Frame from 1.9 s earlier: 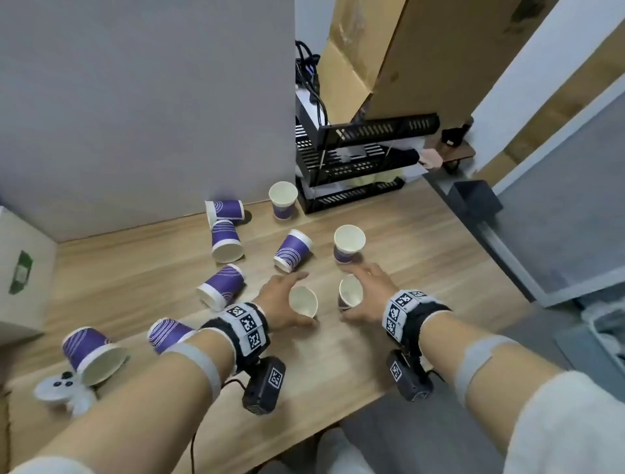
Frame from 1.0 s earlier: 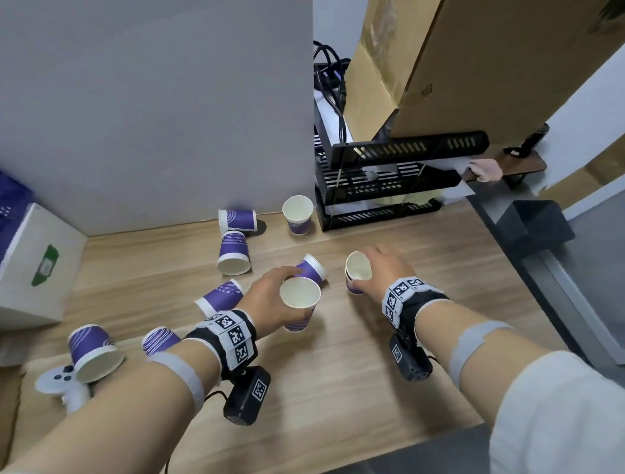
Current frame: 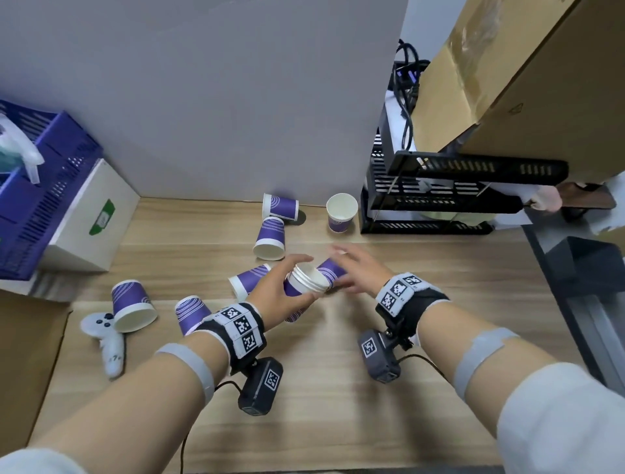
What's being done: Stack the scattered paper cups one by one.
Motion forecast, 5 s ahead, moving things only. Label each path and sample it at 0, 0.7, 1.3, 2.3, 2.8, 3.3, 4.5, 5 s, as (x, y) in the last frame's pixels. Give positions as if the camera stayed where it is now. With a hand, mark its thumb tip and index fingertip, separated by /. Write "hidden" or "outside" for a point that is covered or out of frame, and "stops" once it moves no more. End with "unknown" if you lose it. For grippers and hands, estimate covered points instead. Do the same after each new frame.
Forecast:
purple paper cup: (297, 284) (256, 280) (166, 302) (122, 333) (97, 344) (154, 285) (224, 299) (231, 288)
purple paper cup: (332, 269) (283, 258) (184, 288) hidden hidden hidden hidden hidden
purple paper cup: (193, 315) (193, 315) (193, 315) (132, 322) hidden hidden hidden hidden
purple paper cup: (132, 305) (132, 305) (132, 305) (132, 305) (145, 299) (190, 254) hidden hidden
purple paper cup: (251, 281) (251, 281) (251, 281) (251, 281) (251, 281) (251, 281) (276, 281) (264, 266)
left hand: (317, 296)/(312, 262) (275, 291)/(256, 261) (190, 307)/(166, 278) (143, 341)/(140, 319) (117, 351)/(107, 325) (170, 299)/(164, 268) (238, 317)/(226, 282) (244, 309)/(239, 269)
right hand: (330, 255)/(333, 247) (304, 251)/(303, 257) (201, 304)/(215, 287) (114, 302)/(126, 301) (150, 286)/(149, 282) (196, 242)/(183, 247) (296, 264)/(284, 260) (279, 251)/(270, 245)

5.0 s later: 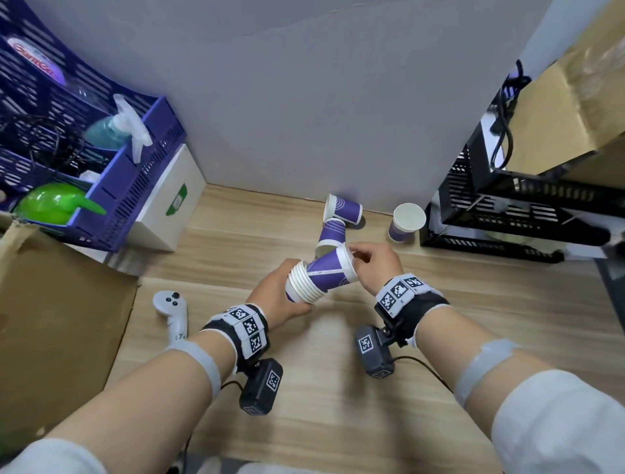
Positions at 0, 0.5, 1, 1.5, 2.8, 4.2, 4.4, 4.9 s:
purple paper cup: (300, 286) (311, 287) (287, 282) (293, 274) (310, 272) (338, 277) (343, 279) (393, 286)
purple paper cup: (332, 269) (320, 280) hidden hidden hidden hidden hidden hidden
purple paper cup: (331, 236) (331, 236) (330, 246) (315, 255) hidden hidden hidden hidden
purple paper cup: (344, 209) (344, 209) (344, 209) (344, 209) (332, 244) hidden hidden hidden
purple paper cup: (405, 222) (405, 222) (405, 222) (405, 222) (405, 222) (379, 246) (375, 251) (407, 270)
left hand: (312, 309)/(308, 268) (328, 304)/(320, 266) (302, 299)/(287, 263) (305, 292)/(301, 251) (326, 291)/(312, 259) (349, 298)/(333, 269) (352, 302)/(336, 268) (406, 317)/(392, 266)
right hand: (352, 256)/(341, 249) (310, 255)/(303, 249) (350, 244)/(340, 231) (324, 241)/(310, 242) (342, 229)/(346, 239) (386, 240)/(390, 250) (392, 250)/(394, 260) (433, 283)/(432, 273)

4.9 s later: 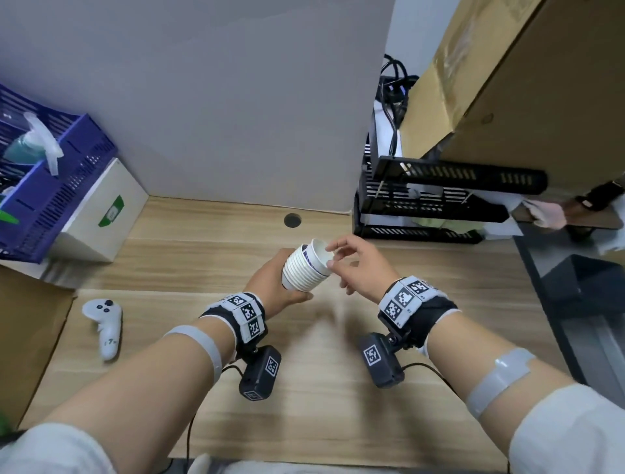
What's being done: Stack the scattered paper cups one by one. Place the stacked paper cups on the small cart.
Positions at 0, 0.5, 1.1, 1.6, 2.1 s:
purple paper cup: (301, 271) (409, 367) outside hidden hidden
left hand: (313, 298)/(302, 253) (415, 410)/(433, 344) outside unknown
right hand: (328, 263)/(328, 254) (436, 355)/(432, 320) outside unknown

